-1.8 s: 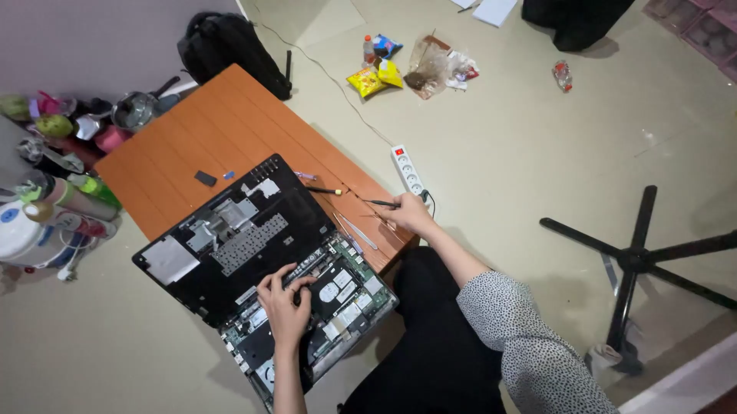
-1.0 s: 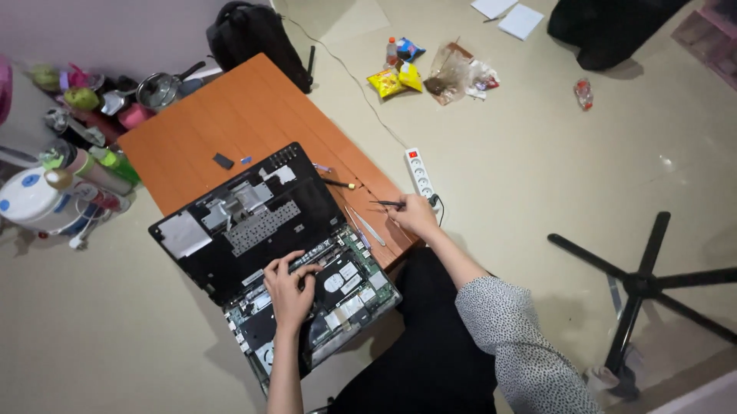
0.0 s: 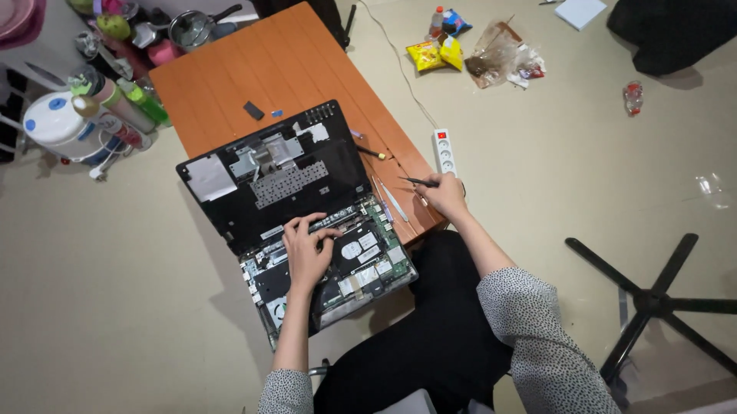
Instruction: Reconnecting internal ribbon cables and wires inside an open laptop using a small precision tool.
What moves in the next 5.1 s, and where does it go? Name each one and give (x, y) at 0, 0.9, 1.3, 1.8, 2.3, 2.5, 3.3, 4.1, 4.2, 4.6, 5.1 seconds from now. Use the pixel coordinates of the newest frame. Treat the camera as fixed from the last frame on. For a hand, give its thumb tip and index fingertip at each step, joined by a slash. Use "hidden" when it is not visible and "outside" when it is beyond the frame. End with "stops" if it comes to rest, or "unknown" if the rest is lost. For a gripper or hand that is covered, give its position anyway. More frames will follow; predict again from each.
black precision tweezers with blue end: (420, 182) (418, 165) (385, 194) (394, 240) (392, 245) (391, 245) (385, 249) (388, 249) (385, 252) (384, 256) (371, 266)
right hand: (417, 189)/(420, 185) (424, 172)/(429, 170) (374, 196)/(377, 198) (393, 245)/(389, 243) (391, 248)/(388, 247) (390, 249)/(387, 247) (382, 252)/(383, 252) (386, 250)/(387, 252) (385, 254)/(386, 254) (381, 259)/(395, 257) (396, 254)/(396, 261)

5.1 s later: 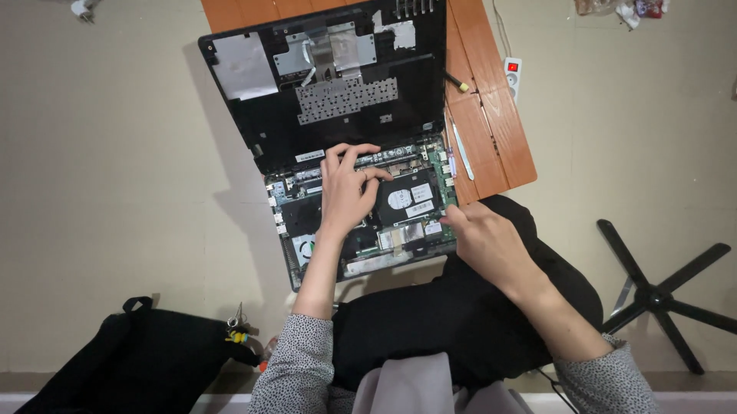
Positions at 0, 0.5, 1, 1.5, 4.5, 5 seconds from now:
black precision tweezers with blue end: (425, 220) (407, 230) (389, 240) (392, 244) (407, 241) (412, 239)
right hand: (459, 213)/(456, 221) (444, 217)/(436, 216) (408, 242)/(399, 240) (406, 243)/(404, 249) (416, 234)/(415, 240) (438, 241)/(423, 237)

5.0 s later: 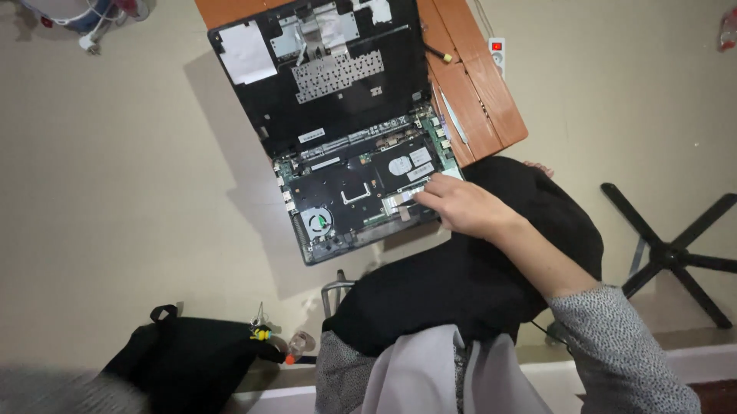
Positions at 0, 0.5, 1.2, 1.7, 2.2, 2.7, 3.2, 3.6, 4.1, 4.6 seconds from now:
black precision tweezers with blue end: (411, 201) (409, 205) (408, 201) (384, 180) (358, 155) (328, 127) (326, 160) (329, 148) (323, 154) (322, 157)
right hand: (435, 200)/(421, 199) (438, 205)/(422, 205) (431, 197)/(422, 204) (562, 313)/(548, 321) (612, 327)/(592, 329) (321, 139)/(317, 138) (311, 164)/(312, 156) (322, 152)/(324, 151) (316, 160)/(314, 159) (315, 162)/(313, 164)

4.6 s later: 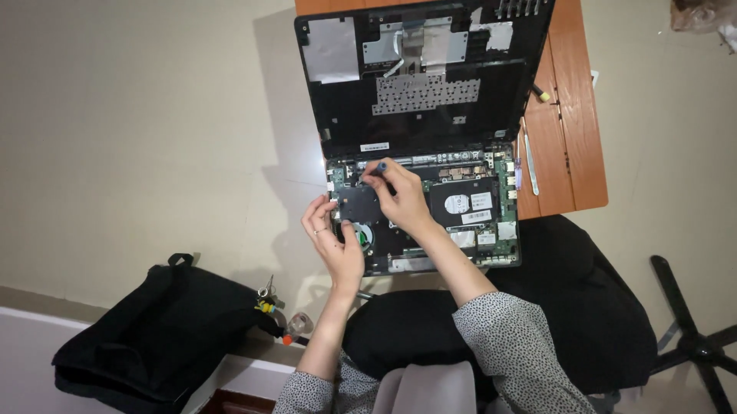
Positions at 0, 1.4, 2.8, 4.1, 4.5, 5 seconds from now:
left hand: (346, 221)/(336, 206) (358, 197)/(355, 196) (363, 198)/(358, 188) (363, 190)/(362, 188) stops
right hand: (366, 175)/(363, 177) (382, 197)/(373, 184) (381, 190)/(378, 182) (371, 182)/(363, 177) (365, 179)/(363, 181) (367, 179)/(362, 187)

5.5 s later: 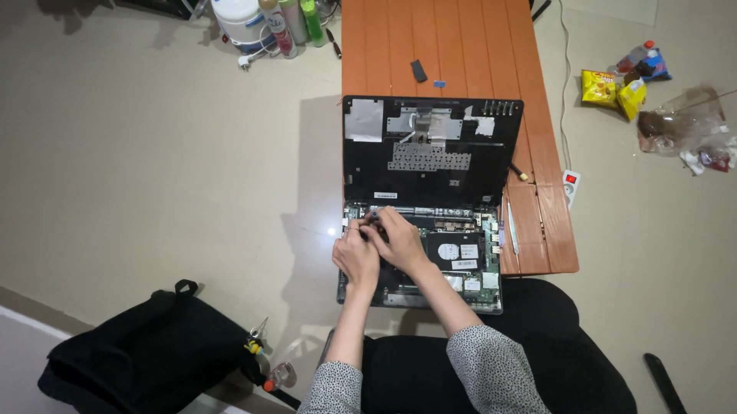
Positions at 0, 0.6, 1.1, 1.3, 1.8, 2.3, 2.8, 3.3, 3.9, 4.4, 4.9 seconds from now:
right hand: (366, 226)/(369, 222) (379, 220)/(376, 224) (378, 218)/(375, 224) (377, 220)/(375, 226) (373, 221)/(374, 219) (374, 221)/(376, 221) (374, 221)/(376, 222) (377, 219)/(375, 222) (378, 215)/(373, 218) (374, 222)/(373, 214) (378, 217)/(375, 214)

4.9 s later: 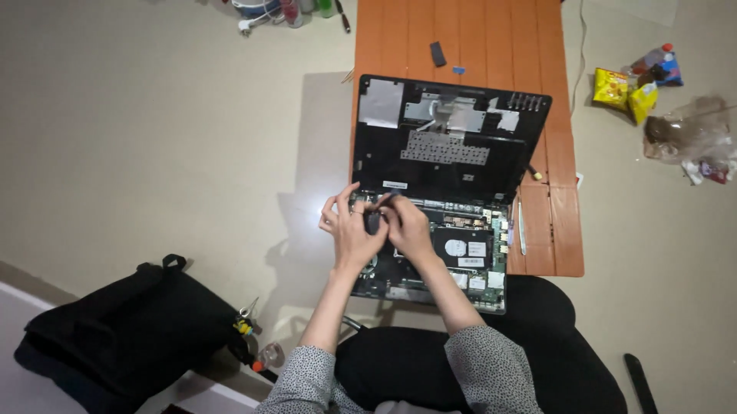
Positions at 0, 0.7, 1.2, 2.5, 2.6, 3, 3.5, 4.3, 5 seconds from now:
black precision tweezers with blue end: (386, 201) (391, 200) (391, 197) (393, 199) (394, 197) (391, 202) (397, 201) (398, 202) (416, 205)
left hand: (380, 221)/(373, 211) (359, 213)/(348, 178) (351, 208)/(343, 187) (360, 209)/(350, 187) (360, 208)/(350, 186) (352, 205)/(344, 186) (340, 204)/(335, 188) (354, 220)/(336, 189) (355, 217)/(352, 197)
right hand: (384, 209)/(381, 205) (384, 207)/(385, 201) (383, 208)/(385, 205) (385, 207)/(387, 204) (385, 207)/(388, 204) (386, 210)/(389, 209) (388, 210)/(386, 208) (386, 208)/(388, 214) (407, 212)/(403, 208)

